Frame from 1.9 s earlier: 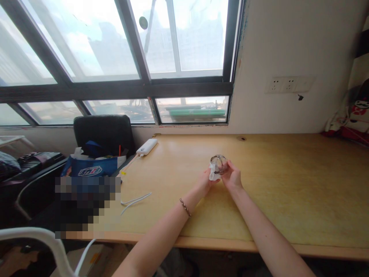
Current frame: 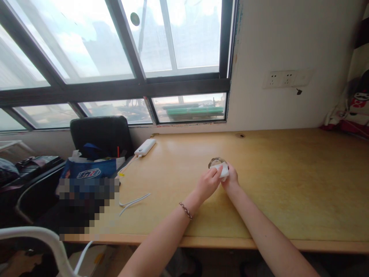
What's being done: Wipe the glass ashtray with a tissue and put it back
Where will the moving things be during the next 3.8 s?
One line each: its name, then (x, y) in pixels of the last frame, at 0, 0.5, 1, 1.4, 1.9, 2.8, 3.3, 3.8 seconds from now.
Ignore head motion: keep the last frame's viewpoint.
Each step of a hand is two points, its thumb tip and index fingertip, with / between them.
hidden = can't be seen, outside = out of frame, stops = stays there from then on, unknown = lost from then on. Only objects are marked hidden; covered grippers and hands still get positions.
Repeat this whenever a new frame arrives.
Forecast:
glass ashtray: (218, 165) (213, 167) (210, 165) (207, 164) (217, 160) (208, 170) (215, 165) (219, 172)
white tissue: (223, 172) (209, 170) (206, 170) (200, 166) (207, 158) (209, 160) (213, 159) (215, 166)
left hand: (223, 178)/(223, 167) (209, 165)/(211, 171) (202, 160)/(211, 160) (199, 158)/(206, 157) (205, 164)/(208, 157) (200, 166)/(207, 160) (204, 166)/(211, 160) (207, 168)/(216, 163)
right hand: (227, 161)/(226, 167) (221, 162)/(219, 173) (207, 169)/(215, 157) (203, 175)/(212, 156) (210, 166)/(218, 157) (209, 171)/(209, 163) (225, 157)/(212, 158) (223, 160)/(211, 165)

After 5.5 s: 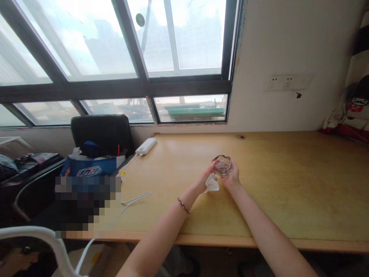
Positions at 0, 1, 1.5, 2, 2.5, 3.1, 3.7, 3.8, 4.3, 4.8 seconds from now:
glass ashtray: (222, 165) (222, 157) (261, 147) (265, 147) stops
white tissue: hidden (204, 174) (212, 171) (214, 171) (214, 171) (217, 174) (219, 172) (219, 173) (219, 176) (213, 170)
right hand: (229, 159)/(220, 159) (221, 163)/(221, 160) (261, 153)/(262, 150) (266, 151)/(267, 149) (262, 151)/(265, 145) (223, 167)/(222, 168) (224, 166)/(226, 159) (225, 166)/(226, 158) (225, 166)/(226, 157) (221, 171)/(220, 170)

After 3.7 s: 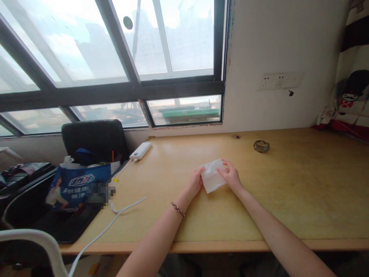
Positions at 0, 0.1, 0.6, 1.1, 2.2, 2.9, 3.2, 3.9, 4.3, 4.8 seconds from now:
right hand: (219, 169)/(221, 161) (219, 169)/(221, 160) (219, 168)/(220, 160) (215, 174)/(215, 173) (213, 182)/(206, 174) (213, 178)/(209, 176) (211, 182)/(208, 183) (219, 169)/(217, 171) (221, 167)/(219, 168) (222, 166)/(221, 167)

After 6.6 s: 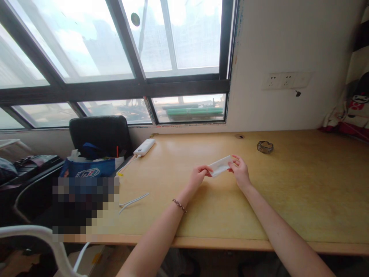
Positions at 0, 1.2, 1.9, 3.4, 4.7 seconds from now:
white tissue: (220, 165) (212, 170) (215, 173) (219, 169) (217, 164)
left hand: (207, 172)/(212, 172) (211, 166)/(202, 156) (212, 168)/(206, 156) (215, 171)/(221, 177) (209, 166)/(212, 165)
right hand: (230, 162)/(232, 156) (227, 161)/(216, 159) (224, 165)/(212, 168) (234, 157)/(222, 157) (232, 158)/(226, 155)

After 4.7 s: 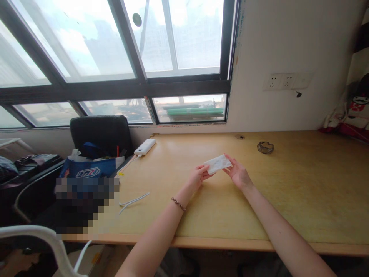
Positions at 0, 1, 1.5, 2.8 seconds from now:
white tissue: (217, 164) (217, 163) (218, 162) (232, 167)
left hand: (209, 166)/(213, 165) (209, 166)/(210, 166) (209, 168)/(207, 167) (216, 180)/(220, 176)
right hand: (233, 158)/(226, 155) (227, 163)/(227, 155) (227, 164)/(228, 154) (228, 168)/(228, 173)

